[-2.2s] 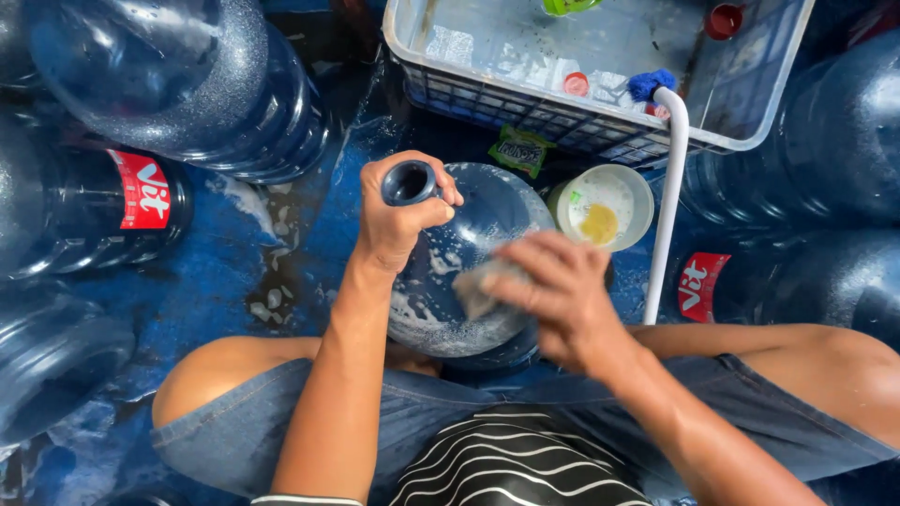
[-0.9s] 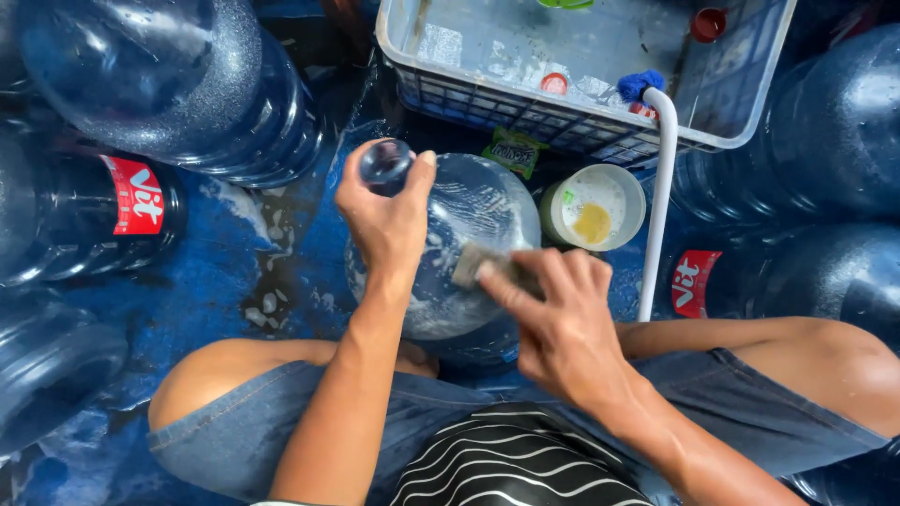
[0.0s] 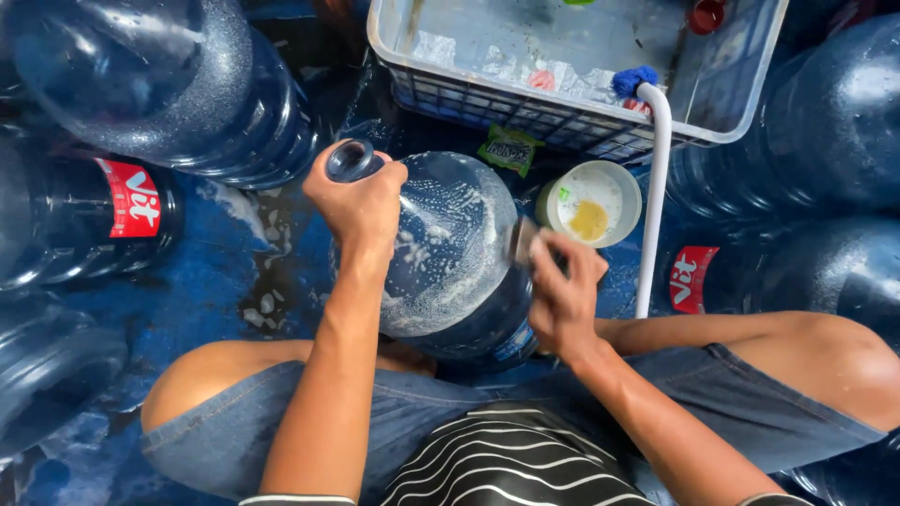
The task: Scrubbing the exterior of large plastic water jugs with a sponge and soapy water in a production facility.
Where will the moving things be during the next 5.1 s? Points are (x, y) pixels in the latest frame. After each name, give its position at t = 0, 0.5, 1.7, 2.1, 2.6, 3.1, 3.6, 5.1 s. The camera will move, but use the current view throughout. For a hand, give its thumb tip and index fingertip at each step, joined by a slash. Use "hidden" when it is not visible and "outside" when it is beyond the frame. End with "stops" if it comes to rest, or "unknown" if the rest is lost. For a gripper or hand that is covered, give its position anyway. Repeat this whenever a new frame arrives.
large blue plastic water jug: (436, 253) (432, 254) (447, 254) (456, 247) (450, 237) (440, 229) (446, 238) (447, 262)
gray-brown scrubbing sponge: (525, 242) (516, 247) (489, 231) (607, 188) (597, 188) (499, 259) (513, 206) (498, 176)
left hand: (400, 166)/(367, 147) (406, 166)/(367, 143) (415, 192)/(402, 167) (408, 192)/(387, 163) (404, 149)/(371, 143) (381, 147)/(342, 137) (402, 156)/(378, 140) (437, 191)/(430, 177)
right hand: (526, 279)/(509, 259) (517, 288)/(502, 257) (542, 264)/(500, 231) (611, 208)/(618, 177) (595, 213)/(606, 199) (509, 292)/(492, 264) (540, 252)/(510, 214) (511, 210)/(490, 187)

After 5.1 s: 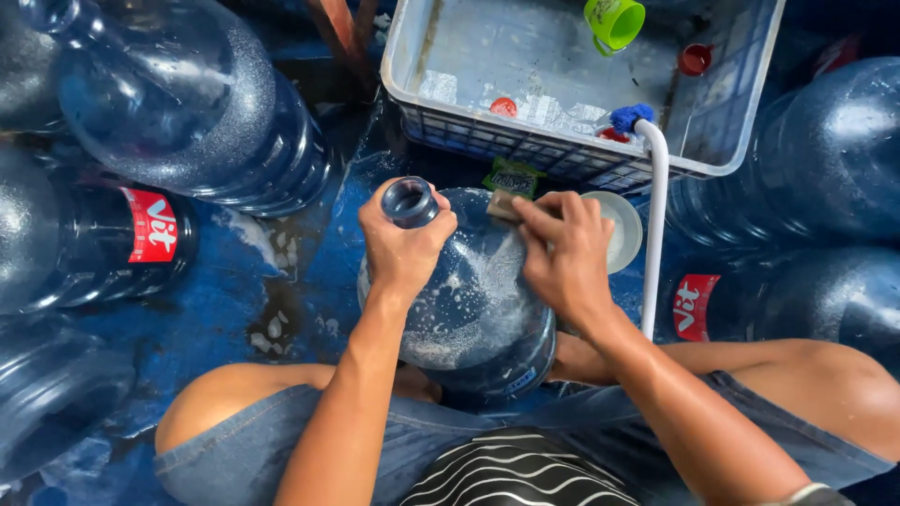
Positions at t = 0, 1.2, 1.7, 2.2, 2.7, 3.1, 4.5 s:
large blue plastic water jug: (457, 288) (437, 275) (441, 269) (443, 276) (459, 280) stops
gray-brown scrubbing sponge: (506, 207) (478, 304) (440, 360) (508, 324) (536, 266) (508, 248) (550, 266)
left hand: (449, 221)/(443, 207) (403, 195)/(372, 177) (410, 192)/(380, 178) (414, 197)/(388, 176) (428, 209)/(414, 186) (452, 221)/(451, 197) (433, 225)/(423, 201)
right hand: (519, 238)/(499, 217) (504, 307)/(495, 293) (467, 370)/(437, 370) (507, 352)/(488, 331) (542, 309)/(525, 279) (551, 269)/(518, 241) (550, 300)/(546, 279)

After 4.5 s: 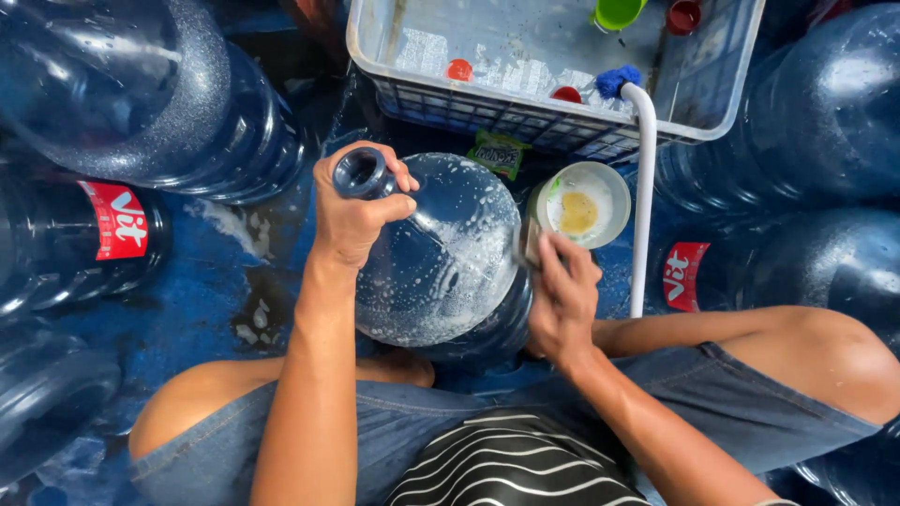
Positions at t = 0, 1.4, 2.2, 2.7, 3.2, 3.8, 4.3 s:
large blue plastic water jug: (440, 254) (440, 265) (430, 255) (432, 258) (429, 252) (411, 256) (421, 255)
gray-brown scrubbing sponge: (532, 242) (462, 237) (497, 194) (484, 225) (417, 277) (453, 226) (470, 173)
left hand: (409, 204)/(395, 179) (426, 234)/(417, 203) (372, 184)/(344, 154) (386, 188)/(358, 160) (380, 190)/(354, 162) (376, 188)/(352, 162) (372, 180)/(338, 155)
right hand: (533, 278)/(527, 255) (475, 299)/(458, 235) (509, 227)/(502, 188) (506, 280)/(480, 225) (492, 287)/(418, 253) (489, 250)/(456, 217) (486, 215)/(466, 172)

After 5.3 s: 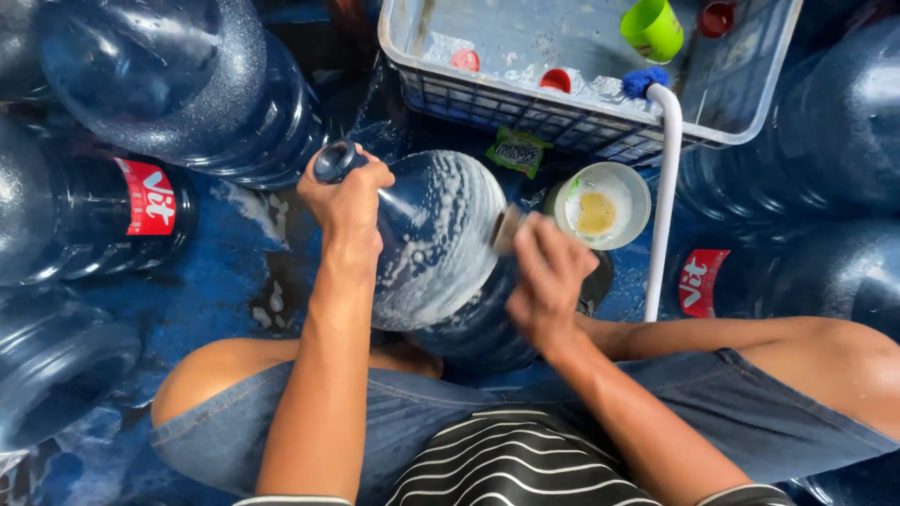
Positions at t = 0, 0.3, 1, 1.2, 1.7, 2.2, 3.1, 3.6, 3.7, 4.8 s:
large blue plastic water jug: (436, 250) (457, 232) (447, 235) (447, 245) (443, 249) (447, 254) (429, 255) (426, 258) (426, 258) (447, 276)
gray-brown scrubbing sponge: (508, 229) (598, 202) (521, 206) (480, 169) (464, 200) (498, 168) (494, 196) (463, 233) (471, 281) (597, 211)
left hand: (390, 175)/(364, 152) (414, 219)/(386, 177) (391, 172)/(362, 143) (401, 185)/(379, 153) (406, 192)/(389, 170) (437, 186)/(421, 178) (384, 165)/(357, 153) (376, 174)/(349, 160) (375, 174)/(348, 158) (407, 189)/(391, 169)
right hand: (506, 286)/(499, 245) (603, 211)/(603, 195) (552, 240)/(548, 196) (528, 199)/(485, 163) (505, 258)/(456, 206) (502, 220)/(487, 164) (510, 243)/(499, 198) (502, 259)/(487, 224) (494, 302)/(470, 272) (603, 239)/(599, 205)

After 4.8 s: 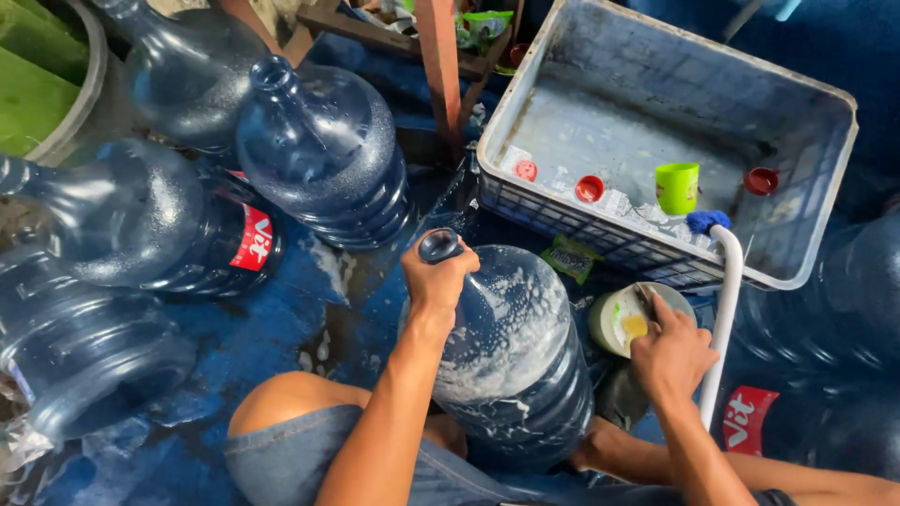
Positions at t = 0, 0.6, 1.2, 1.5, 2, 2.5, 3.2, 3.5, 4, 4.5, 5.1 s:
large blue plastic water jug: (499, 344) (500, 294) (474, 295) (472, 301) (489, 285) (486, 281) (477, 291) (473, 292) (473, 290) (490, 282) (486, 290)
gray-brown scrubbing sponge: (647, 298) (639, 303) (551, 293) (541, 312) (575, 294) (559, 259) (550, 292) (525, 329) (547, 277) (577, 283) (559, 294)
left hand: (472, 259)/(460, 241) (450, 244)/(420, 222) (428, 233)/(398, 216) (414, 234)/(376, 225) (431, 250)/(399, 230) (422, 245)/(393, 230) (421, 233)/(382, 222) (392, 236)/(356, 237) (398, 229)/(359, 232) (430, 248)/(396, 231) (434, 256)/(406, 232)
right hand: (652, 326)/(648, 292) (644, 311)/(657, 315) (553, 323)/(565, 285) (530, 337)/(544, 301) (557, 318)/(579, 290) (550, 286)/(565, 263) (529, 329)/(549, 303) (509, 345)/(525, 313) (530, 314)/(545, 286) (565, 310)/(578, 284) (549, 323)/(565, 290)

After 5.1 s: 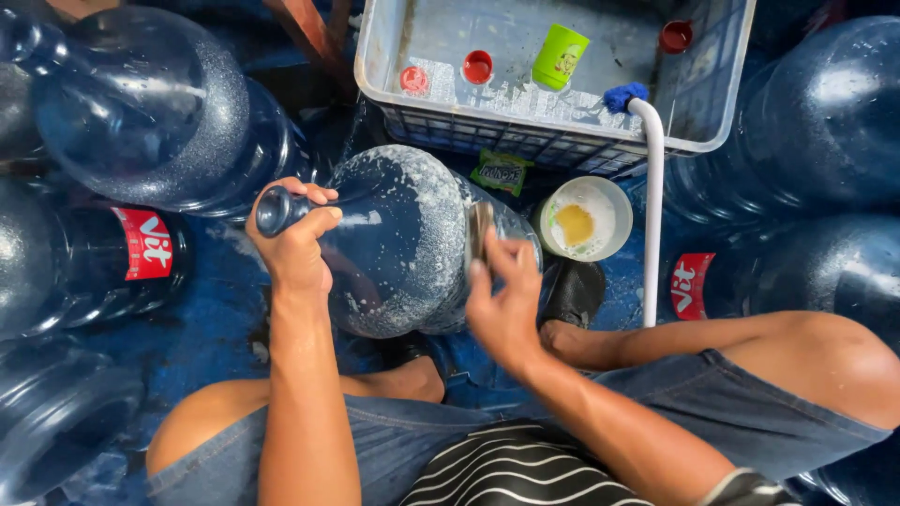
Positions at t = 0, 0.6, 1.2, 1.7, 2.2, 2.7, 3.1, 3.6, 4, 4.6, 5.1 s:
gray-brown scrubbing sponge: (481, 232) (458, 283) (484, 217) (475, 217) (452, 183) (449, 181) (455, 226) (488, 275) (493, 202) (480, 235) (471, 247)
left hand: (340, 215)/(301, 195) (330, 186)/(281, 179) (328, 189)/(289, 184) (305, 188)/(267, 191) (314, 189)/(267, 192) (304, 191)/(262, 199) (292, 193)/(249, 206) (302, 188)/(263, 197) (347, 208)/(306, 196) (322, 180)/(274, 185) (323, 192)/(277, 186)
right hand: (476, 263)/(485, 227) (452, 304)/(462, 265) (480, 246)/(483, 225) (469, 246)/(476, 225) (458, 217)/(459, 192) (449, 215)/(456, 192) (441, 256)/(457, 222) (462, 291)/(479, 270) (494, 227)/(495, 209) (466, 261)/(473, 239) (472, 266)/(481, 236)

